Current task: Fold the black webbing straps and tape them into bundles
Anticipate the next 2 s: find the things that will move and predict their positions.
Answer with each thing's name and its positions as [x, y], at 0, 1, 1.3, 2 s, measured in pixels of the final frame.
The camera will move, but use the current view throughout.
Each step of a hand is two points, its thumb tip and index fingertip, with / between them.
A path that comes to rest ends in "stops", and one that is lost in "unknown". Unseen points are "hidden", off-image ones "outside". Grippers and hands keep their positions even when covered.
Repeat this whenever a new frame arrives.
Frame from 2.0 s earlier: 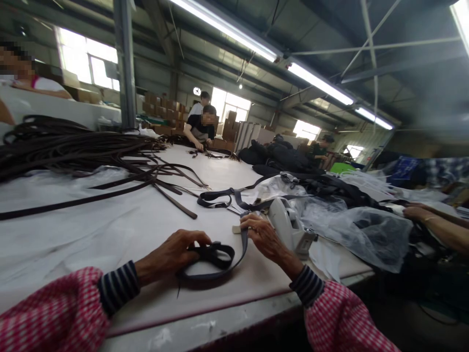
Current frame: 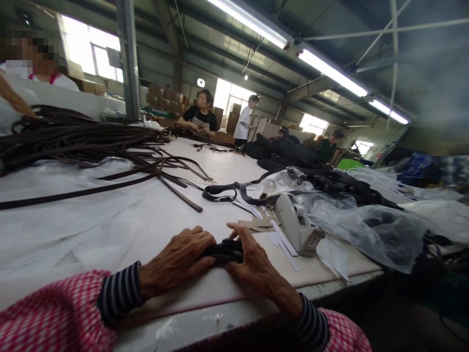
left hand: [216, 260]/[212, 258] [196, 253]/[216, 250] [215, 247]/[209, 256] unknown
right hand: [230, 262]/[228, 228] [221, 257]/[220, 253] [231, 248]/[229, 239] [270, 202]/[265, 207]

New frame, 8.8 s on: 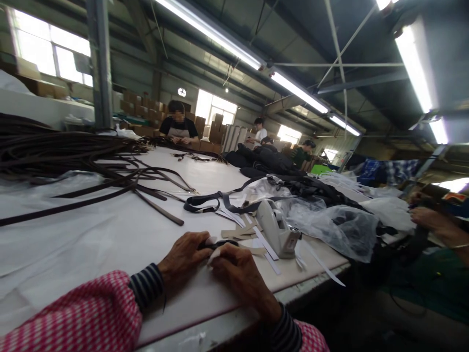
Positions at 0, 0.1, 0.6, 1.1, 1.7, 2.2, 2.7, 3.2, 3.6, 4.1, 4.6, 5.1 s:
white paper strip: [213, 251] [214, 245] [211, 246] [213, 249] [212, 248] [211, 245] [212, 248] [214, 249] [214, 252] [212, 246] [211, 248] [208, 243]
left hand: [212, 249]/[207, 252] [210, 248]/[205, 251] [210, 247]/[207, 249] [207, 250]/[207, 247] [208, 250]/[212, 239] [208, 248]/[210, 238] [206, 250]/[210, 241] [209, 251]/[211, 244] [211, 250]/[211, 243] [210, 251]/[211, 240] [209, 250]/[210, 237] [211, 248]/[203, 237]
right hand: [215, 261]/[214, 262] [216, 252]/[216, 258] [211, 243]/[214, 237] [209, 240]/[214, 239] [207, 237]/[212, 240] [210, 239]/[211, 237] [210, 242]/[212, 237] [212, 245]/[209, 243] [214, 245]/[210, 246] [215, 243]/[211, 238] [209, 241]/[209, 242] [211, 231]/[214, 234]

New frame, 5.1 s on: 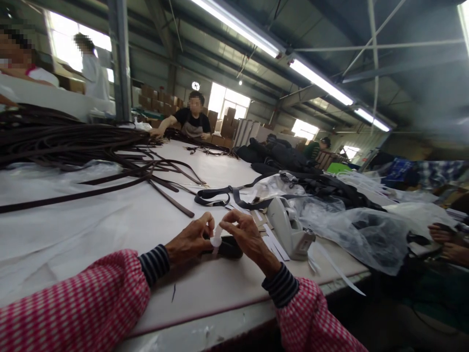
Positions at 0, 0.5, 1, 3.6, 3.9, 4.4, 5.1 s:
black webbing strap: [230, 194] [230, 194] [230, 194] [244, 180] [200, 216] [193, 199] [171, 253]
white paper strip: [217, 238] [223, 235] [229, 226] hidden hidden hidden hidden
left hand: [220, 242]/[212, 230] [217, 238]/[217, 240] [225, 240]/[225, 237] [214, 218]/[206, 197] [205, 189]/[204, 189] [179, 165]/[191, 159] [186, 199]/[194, 193]
right hand: [220, 225]/[224, 229] [226, 225]/[238, 236] [226, 226]/[233, 235] [257, 158]/[256, 160] [205, 201]/[199, 191] [186, 218]/[184, 215] [214, 215]/[206, 214]

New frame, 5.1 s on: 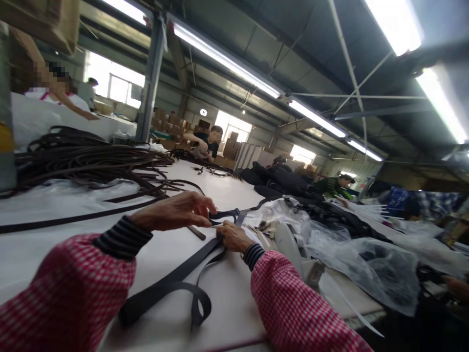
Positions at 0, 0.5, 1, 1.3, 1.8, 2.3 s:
black webbing strap: [176, 279] [192, 262] [212, 263] [217, 262] [211, 260] [214, 246]
left hand: [214, 224]/[218, 218] [224, 212]/[228, 216] [228, 212]/[233, 208] [230, 203]/[230, 210] [224, 190]/[221, 193] [244, 232]/[239, 226]
right hand: [225, 239]/[217, 237] [216, 215]/[212, 202] [237, 203]/[233, 202] [227, 203]/[217, 184] [224, 205]/[221, 211] [251, 237]/[243, 220]

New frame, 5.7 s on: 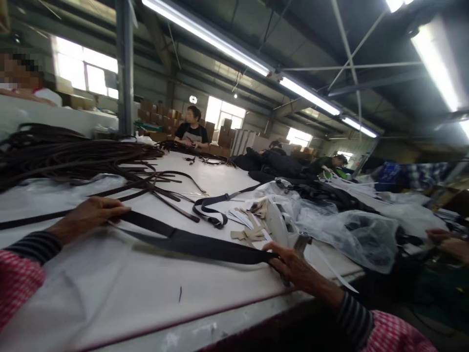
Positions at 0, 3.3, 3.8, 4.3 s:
right hand: [272, 259]/[265, 255] [276, 268]/[268, 263] [282, 256]/[283, 267] [256, 283]/[259, 281]

